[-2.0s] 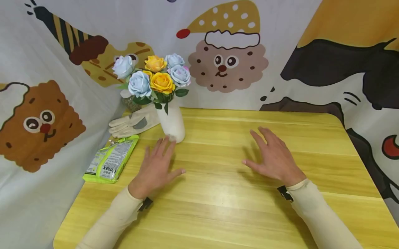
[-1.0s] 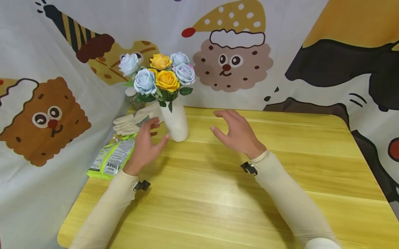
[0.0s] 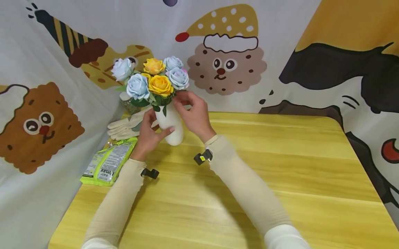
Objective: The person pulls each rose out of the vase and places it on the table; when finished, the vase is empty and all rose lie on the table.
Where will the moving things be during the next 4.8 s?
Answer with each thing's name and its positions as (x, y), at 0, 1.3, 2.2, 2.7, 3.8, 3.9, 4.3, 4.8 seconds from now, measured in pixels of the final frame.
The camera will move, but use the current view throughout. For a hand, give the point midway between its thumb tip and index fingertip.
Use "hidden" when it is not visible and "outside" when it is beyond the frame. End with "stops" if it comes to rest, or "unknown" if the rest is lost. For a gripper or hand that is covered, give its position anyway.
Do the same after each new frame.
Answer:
pale blue rose with pink tinge: (178, 78) (200, 66) (251, 57) (280, 70) (210, 118) (208, 122) (198, 134) (194, 140)
right hand: (174, 97) (187, 80) (224, 68) (252, 80) (206, 135) (203, 138) (195, 150) (192, 154)

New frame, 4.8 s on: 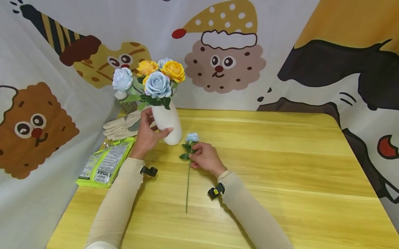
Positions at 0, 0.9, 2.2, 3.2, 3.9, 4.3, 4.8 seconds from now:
pale blue rose: (157, 85) (157, 85) (157, 86) (192, 61) (265, 58) (283, 70) (248, 86)
right hand: (191, 153) (187, 130) (165, 98) (182, 80) (232, 69) (252, 78) (233, 102)

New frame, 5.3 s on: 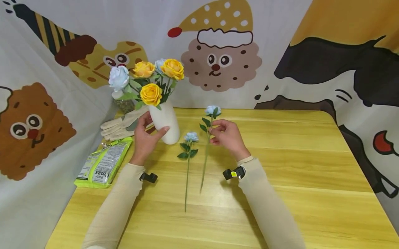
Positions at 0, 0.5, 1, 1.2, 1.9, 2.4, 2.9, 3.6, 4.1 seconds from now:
pale blue rose: (213, 111) (205, 131) (206, 136) (206, 136) hidden hidden hidden hidden hidden
yellow rose: (173, 68) (173, 68) (173, 68) (173, 68) (173, 68) (173, 68) (173, 68) (171, 68) (179, 62)
right hand: (211, 127) (205, 147) (206, 154) (206, 153) (201, 135) (190, 119) (176, 97) (167, 83) (173, 76)

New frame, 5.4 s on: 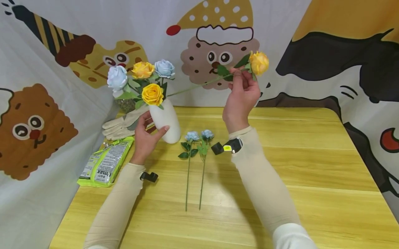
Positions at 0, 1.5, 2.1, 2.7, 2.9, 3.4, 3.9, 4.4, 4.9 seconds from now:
yellow rose: (259, 63) (229, 113) (223, 128) (219, 135) stops
right hand: (239, 69) (227, 125) (224, 142) (220, 149) (221, 149) (219, 145) (205, 129) (189, 106) (175, 87)

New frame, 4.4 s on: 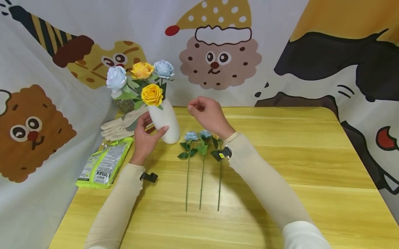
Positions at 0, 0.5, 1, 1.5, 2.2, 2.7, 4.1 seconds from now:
pale blue rose: (164, 69) (164, 69) (163, 69) (169, 63) (205, 49) (249, 53) (258, 101)
right hand: (189, 106) (175, 87) (163, 85) (164, 77) (190, 61) (229, 60) (248, 114)

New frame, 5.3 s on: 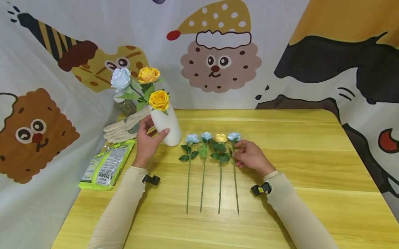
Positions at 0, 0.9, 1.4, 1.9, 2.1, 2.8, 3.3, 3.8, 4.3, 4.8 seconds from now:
yellow rose: (159, 100) (159, 100) (159, 100) (159, 100) (159, 100) (153, 103) (155, 96) (166, 82) (192, 70) (225, 69)
right hand: (234, 152) (231, 141) (213, 130) (186, 120) (178, 113) (160, 105) (160, 100) (167, 84) (186, 74) (215, 70)

